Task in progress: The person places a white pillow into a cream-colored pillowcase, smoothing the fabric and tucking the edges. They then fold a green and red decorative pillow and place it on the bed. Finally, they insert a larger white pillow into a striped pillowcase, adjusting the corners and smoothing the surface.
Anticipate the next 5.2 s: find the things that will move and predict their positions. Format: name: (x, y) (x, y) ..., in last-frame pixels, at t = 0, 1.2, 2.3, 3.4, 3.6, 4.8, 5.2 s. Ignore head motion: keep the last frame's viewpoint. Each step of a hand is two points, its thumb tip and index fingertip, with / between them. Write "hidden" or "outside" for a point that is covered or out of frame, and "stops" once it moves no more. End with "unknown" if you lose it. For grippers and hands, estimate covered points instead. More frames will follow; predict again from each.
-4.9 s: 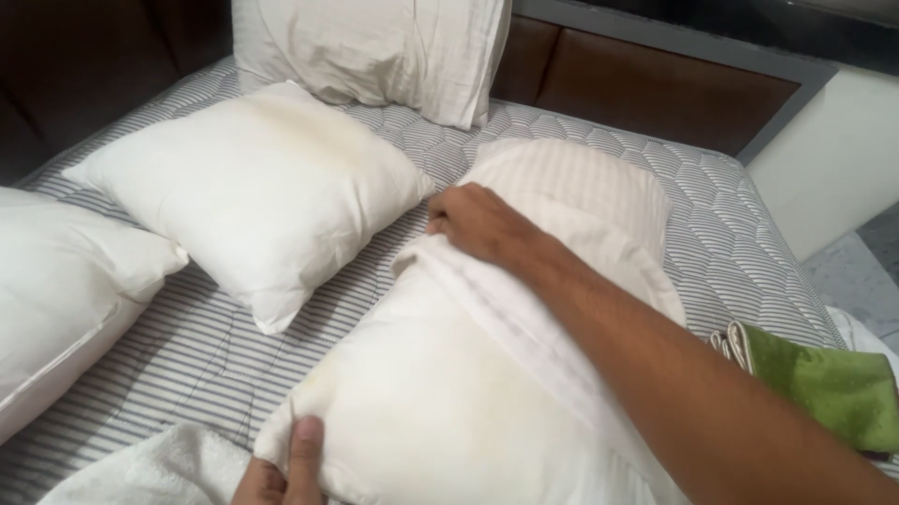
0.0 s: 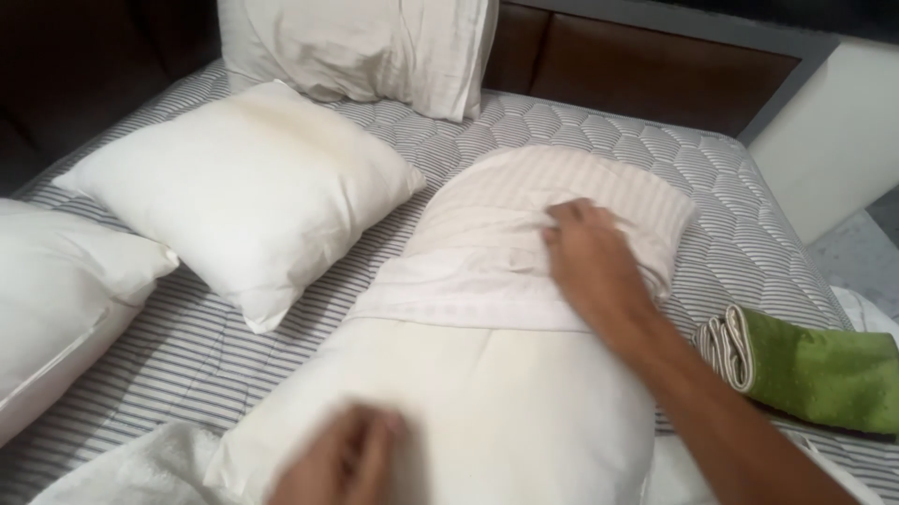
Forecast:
large white pillow: (485, 400) (462, 384) (512, 387) (506, 366) (518, 356) (520, 363) (519, 353)
cream striped pillowcase: (534, 238) (515, 231) (534, 238) (541, 225) (544, 215) (543, 205) (558, 199)
left hand: (375, 461)/(355, 444) (403, 334)/(338, 360) (408, 348)/(350, 365) (482, 321)/(399, 294) (476, 325)/(397, 292) (449, 309)/(403, 316) (449, 252)/(414, 279)
right hand: (549, 234)/(556, 219) (410, 234)/(422, 235) (484, 197)/(486, 185) (546, 267)/(557, 265) (554, 228)/(564, 230) (548, 203)/(554, 210) (542, 209)/(526, 190)

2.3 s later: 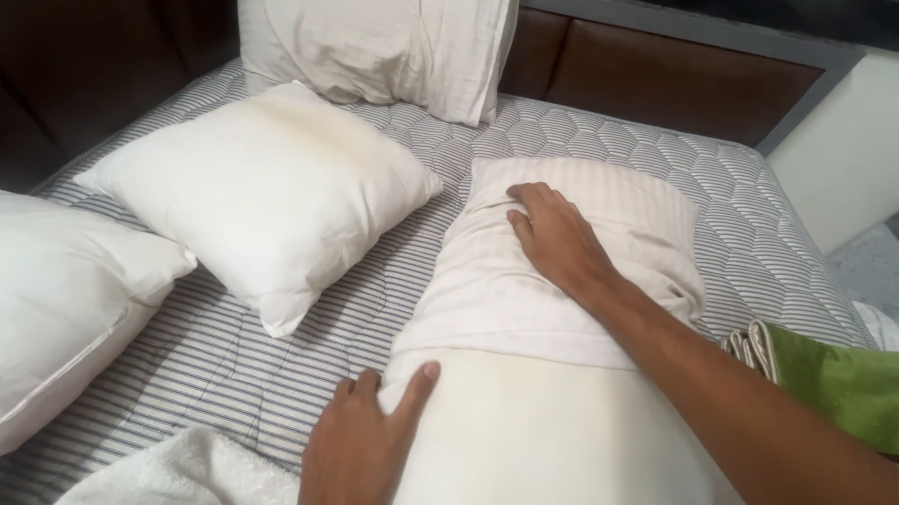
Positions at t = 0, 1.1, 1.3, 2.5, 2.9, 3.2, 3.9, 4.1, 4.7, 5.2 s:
large white pillow: (541, 414) (535, 391) (547, 382) (547, 388) (542, 375) (533, 369) (582, 375) (589, 368) (589, 349) (566, 351)
cream striped pillowcase: (562, 260) (572, 247) (574, 237) (571, 226) (587, 220) (597, 221) (594, 221) (592, 215) (543, 184) (544, 196)
left hand: (437, 373)/(374, 387) (515, 347)/(426, 316) (509, 351)/(424, 313) (478, 332)/(428, 338) (475, 272)/(435, 297) (476, 260)/(428, 278) (534, 268)/(443, 281) (535, 275)/(443, 284) (546, 285)/(480, 297) (492, 293)/(435, 296)
right hand: (511, 216)/(512, 204) (577, 291)/(587, 289) (584, 251)/(594, 253) (577, 224)/(582, 231) (573, 231)/(556, 211) (504, 221)/(510, 212) (522, 242)/(522, 218) (520, 229)/(529, 219) (543, 167)/(554, 163) (553, 183)/(564, 171)

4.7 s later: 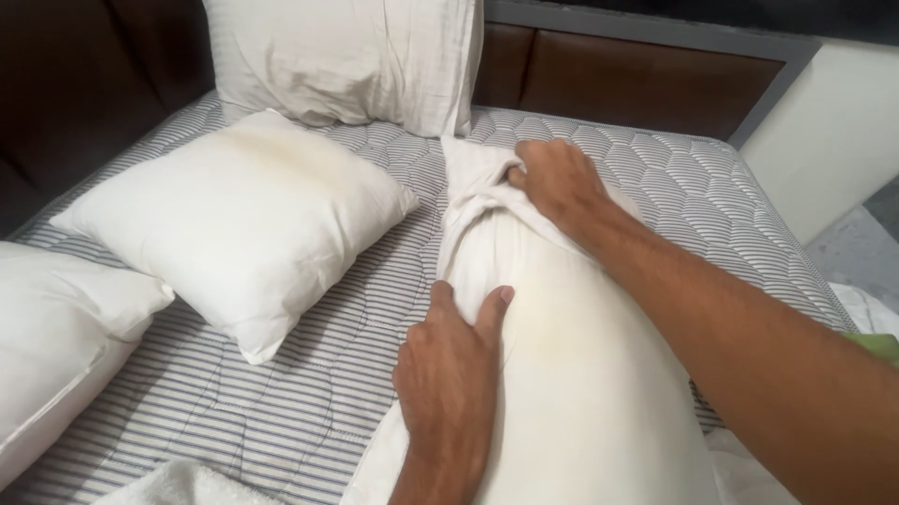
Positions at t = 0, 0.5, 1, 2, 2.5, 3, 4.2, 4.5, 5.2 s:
large white pillow: (562, 358) (542, 360) (513, 361) (493, 364) (500, 357) (505, 361) (510, 364) (506, 363) (536, 347)
cream striped pillowcase: (513, 194) (514, 205) (550, 226) (563, 233) (557, 227) (548, 219) (557, 220) (548, 222) (555, 200)
left hand: (510, 298)/(449, 312) (462, 307)/(409, 312) (428, 290)/(381, 291) (635, 474)/(614, 418) (611, 422)/(592, 434) (630, 449)/(609, 456) (443, 262)/(423, 261) (448, 252)/(419, 261) (480, 261)/(438, 270)
right hand: (511, 177)/(522, 172) (522, 192)/(532, 179) (621, 273)/(647, 272) (651, 320)/(639, 335) (644, 281)/(645, 283) (660, 254)/(657, 253) (422, 264)/(432, 227) (427, 244)/(432, 229) (463, 197)/(465, 192)

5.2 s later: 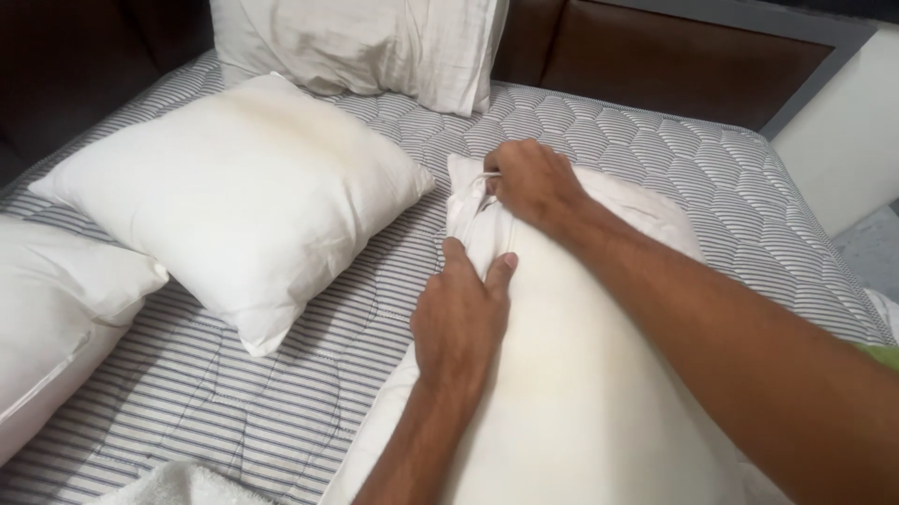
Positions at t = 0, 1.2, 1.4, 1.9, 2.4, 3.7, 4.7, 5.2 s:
large white pillow: (569, 358) (569, 345) (569, 332) (597, 303) (620, 290) (487, 325) hidden hidden
cream striped pillowcase: (590, 194) (552, 197) (547, 180) (582, 137) (595, 94) (552, 198) (620, 225) (654, 241)
left hand: (511, 260)/(462, 267) (507, 249)/(480, 258) (504, 247)/(481, 253) (556, 235)/(530, 236) (563, 260)/(537, 240) (651, 379)/(624, 335) unknown
right hand: (488, 186)/(490, 180) (528, 186)/(542, 172) (549, 159)/(549, 155) (604, 106)/(600, 92) (624, 79)/(635, 90) (643, 257)/(630, 275) (724, 214)/(735, 219) (724, 205)/(732, 207)

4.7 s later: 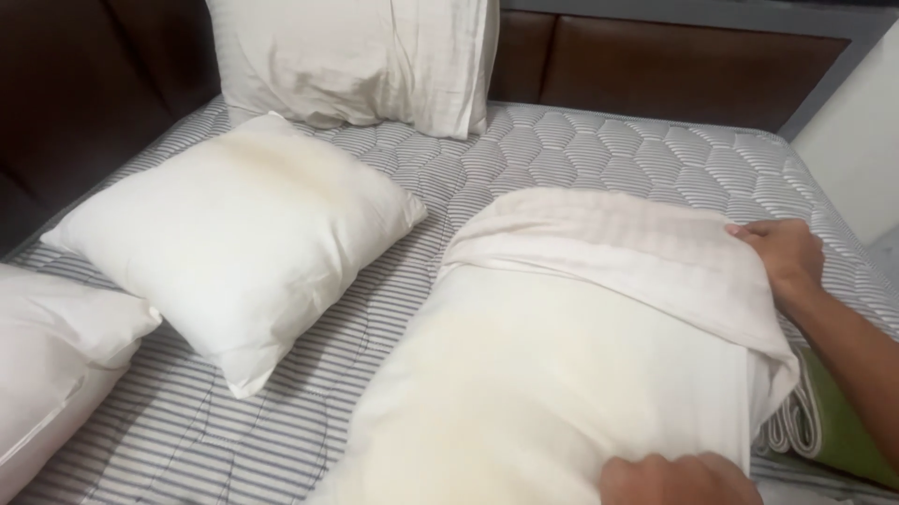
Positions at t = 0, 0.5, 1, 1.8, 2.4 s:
large white pillow: hidden hidden (591, 391) (550, 384) (542, 364)
cream striped pillowcase: (618, 245) (654, 261) (615, 269) (541, 255) (521, 166)
right hand: (727, 232)/(741, 236) (726, 222)/(736, 223) (664, 228)/(670, 238) (486, 238)/(495, 229) (509, 146)/(513, 147)

